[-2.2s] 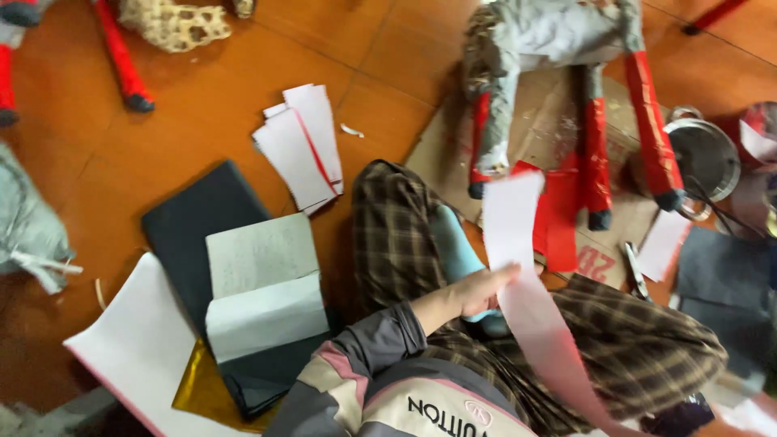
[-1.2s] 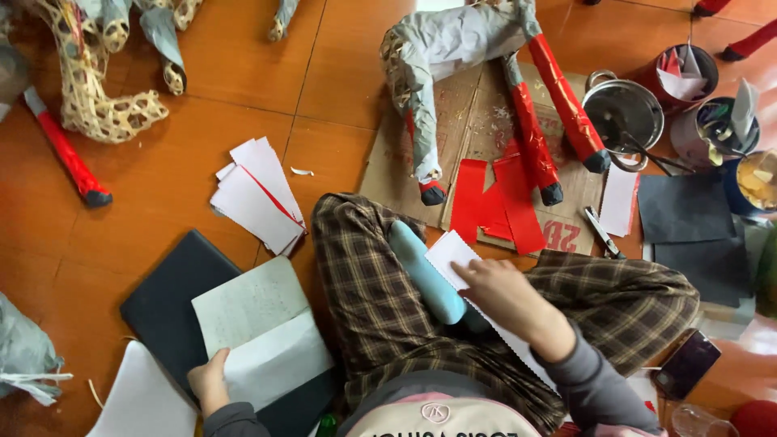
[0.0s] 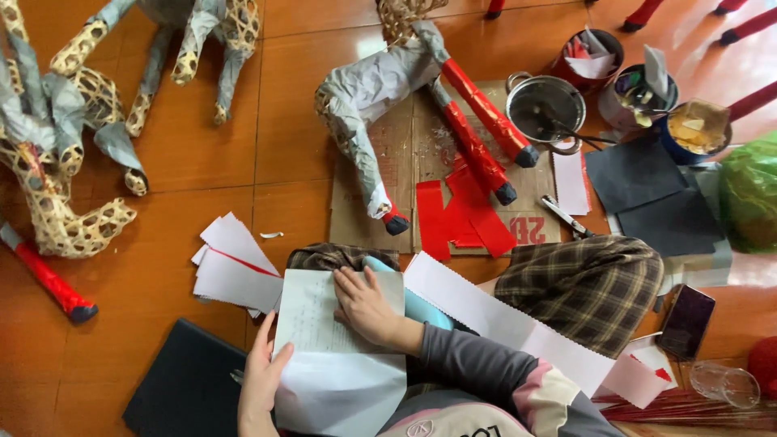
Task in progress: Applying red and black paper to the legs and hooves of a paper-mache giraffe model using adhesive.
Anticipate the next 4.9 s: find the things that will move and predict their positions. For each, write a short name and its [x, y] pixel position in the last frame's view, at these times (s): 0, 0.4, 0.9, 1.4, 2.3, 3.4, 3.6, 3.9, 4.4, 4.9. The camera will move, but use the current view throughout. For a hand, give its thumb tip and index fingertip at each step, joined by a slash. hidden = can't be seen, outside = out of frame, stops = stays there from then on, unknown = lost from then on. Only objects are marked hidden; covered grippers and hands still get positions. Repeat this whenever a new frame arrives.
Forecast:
open handwritten notebook: [340, 352] [343, 350] [344, 346] [308, 368] [259, 397] stops
white notebook page: [334, 313] [340, 320] [332, 333] [360, 301] [412, 249] [426, 313] [414, 307] [415, 291] [383, 220] [365, 193]
left hand: [290, 342]/[271, 313] [293, 351]/[279, 319] [297, 356]/[298, 338] unknown
right hand: [334, 311]/[333, 279] [335, 316]/[333, 307] [328, 344]/[307, 323] [375, 289]/[377, 277] [443, 251]/[438, 231] [447, 271]/[434, 286] [455, 275]/[441, 278] [435, 285]/[439, 285] [411, 216]/[414, 221] [407, 196]/[414, 186]

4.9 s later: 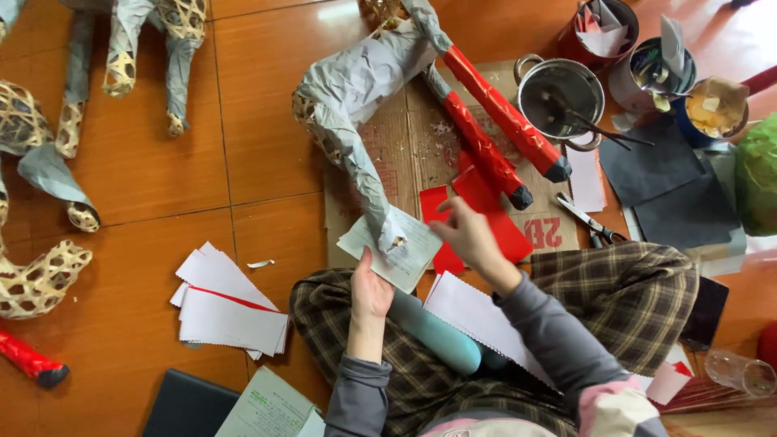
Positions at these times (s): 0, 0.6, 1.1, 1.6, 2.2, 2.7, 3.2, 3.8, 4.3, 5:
white notebook page: [391, 246] [367, 241] [362, 238] [388, 234] [408, 243] [407, 247] [395, 240] [394, 238] [392, 253] [381, 252]
left hand: [366, 238]/[384, 230] [387, 254]/[394, 275] [385, 238]/[383, 227] [395, 204]/[373, 200] [401, 222]/[380, 207] [406, 228]/[384, 212] [401, 235]/[372, 207] [403, 231]/[376, 204] [394, 225]/[378, 209] [387, 226]/[387, 227]
right hand: [429, 229]/[436, 216] [388, 239]/[392, 238] [383, 218]/[396, 226] [387, 222]/[392, 209] [431, 235]/[424, 220] [402, 253]/[413, 252] [387, 247]/[395, 237] [397, 241]/[405, 221] [385, 241]/[388, 237] [388, 249]/[393, 233]

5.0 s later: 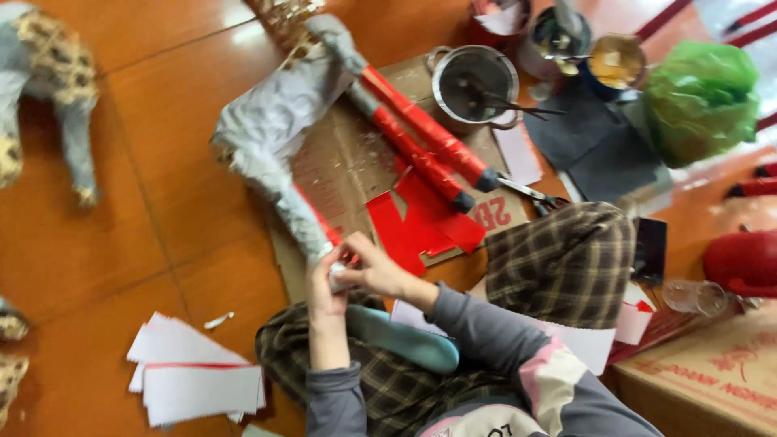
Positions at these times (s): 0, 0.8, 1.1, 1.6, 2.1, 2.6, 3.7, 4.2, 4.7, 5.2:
white notebook page: [336, 274] [329, 282] [326, 281] [349, 266] [339, 261] [339, 261] [317, 272] [305, 273] hidden hidden
black paper sheet: [571, 126] [585, 123] [586, 123] [656, 111] [442, 236] [385, 285] [315, 280] [322, 273] [341, 264] [355, 258]
left hand: [336, 248]/[336, 248] [336, 255]/[327, 233] [333, 258]/[323, 238] [353, 249]/[344, 238] [319, 291]/[321, 284] [338, 295]/[336, 286] [301, 309]/[323, 284] [328, 273]/[337, 270] [320, 249]/[318, 242] [334, 251]/[316, 240]
right hand: [336, 275]/[338, 256] [603, 138]/[600, 164] [596, 140]/[602, 151] [650, 116]/[663, 138] [432, 290]/[439, 286] [387, 275]/[389, 256] [337, 289]/[339, 283] [326, 260]/[325, 251] [317, 256]/[316, 242] [372, 232]/[365, 200]

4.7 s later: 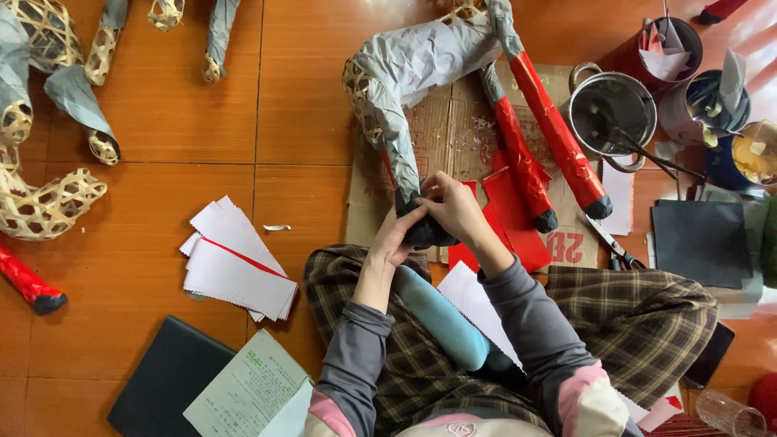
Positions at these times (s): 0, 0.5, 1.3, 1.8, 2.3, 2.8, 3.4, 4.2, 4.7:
paper-mache giraffe with red legs: [425, 57] [423, 56] [425, 58] [422, 60] [425, 58] [436, 58] [442, 53] stops
long red paper strip with white back: [478, 308] [478, 308] [478, 308] [478, 308] [478, 308] [506, 321] [533, 297] [566, 167] [617, 176]
left hand: [431, 197]/[424, 191] [438, 205]/[420, 190] [444, 213]/[428, 195] [442, 197]/[438, 190] [442, 207]/[431, 206] [439, 207]/[432, 211] [436, 208]/[433, 204] [430, 203]/[436, 190] [436, 212]/[437, 195]
right hand: [417, 203]/[420, 190] [488, 202]/[489, 171] [428, 214]/[436, 209] [424, 217]/[428, 206] [436, 203]/[429, 201] [495, 300]/[506, 284] [567, 243]/[560, 250] [582, 109]/[585, 101] [639, 135]/[632, 107]

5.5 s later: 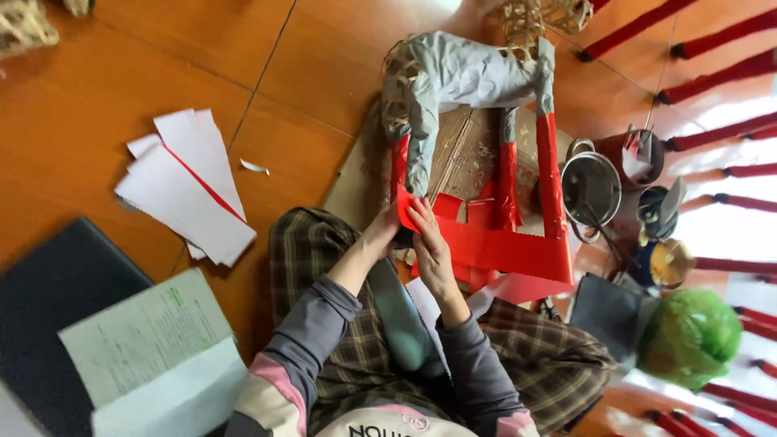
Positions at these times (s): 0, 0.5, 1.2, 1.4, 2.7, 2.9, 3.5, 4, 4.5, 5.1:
paper-mache giraffe with red legs: [476, 73] [464, 78] [490, 85] [490, 85] [505, 65] [504, 63] [508, 74] [517, 92] [520, 99] [520, 98]
black paper sheet: [404, 238] [387, 242] [419, 237] [419, 237] hidden hidden [436, 248] [432, 257] [441, 264] [435, 265]
long red paper strip with white back: [504, 250] [477, 245] [503, 208] [506, 212] [531, 205] [535, 204] [533, 232] [440, 198] [493, 189] [508, 217]
left hand: [399, 179]/[419, 200] [389, 199]/[394, 206] [402, 203]/[403, 209] [403, 203]/[398, 195] [453, 219]/[427, 193] [444, 194]/[432, 185] [435, 210]/[431, 201] [387, 188]/[361, 159] [464, 214]/[450, 195] [469, 234]/[446, 213]
right hand: [415, 232]/[407, 208] [399, 239]/[391, 218] [455, 224]/[454, 229] [453, 222]/[451, 230] [449, 204]/[443, 217] [429, 198]/[441, 203] [418, 209]/[424, 212] [419, 220]/[453, 191] [457, 210]/[449, 218] [522, 237]/[514, 238]

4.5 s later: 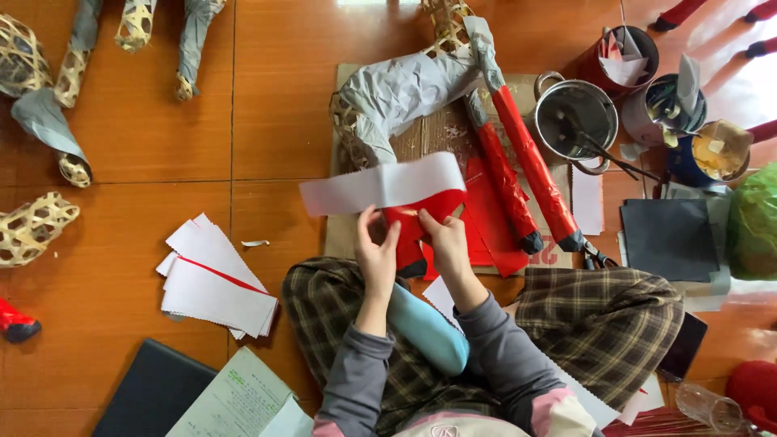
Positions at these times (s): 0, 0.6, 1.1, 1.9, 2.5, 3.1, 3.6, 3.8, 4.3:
paper-mache giraffe with red legs: [410, 89] [410, 88] [410, 88] [392, 98] [402, 94] [396, 98] stops
black paper sheet: [413, 269] [410, 273] [412, 271] [401, 282] [406, 281] [405, 279] [408, 281] [399, 285] [401, 286]
long red paper strip with white back: [407, 188] [454, 201] [434, 199] [324, 207] [442, 186] [415, 184] [354, 207] [341, 181] [417, 174]
left hand: [404, 218]/[387, 206] [427, 232]/[406, 218] [424, 236]/[402, 217] [310, 191]/[267, 184] [411, 215]/[369, 197] [410, 237]/[369, 193] [351, 196]/[304, 181] [333, 156]/[294, 131] [377, 195]/[334, 179]
right hand: [416, 211]/[414, 220] [503, 204]/[497, 208] [377, 213]/[402, 204] [367, 228]/[382, 188] [417, 199]/[416, 211] [383, 187]/[384, 194] [374, 173]/[365, 188] [367, 212]/[385, 169] [405, 179]/[412, 191]

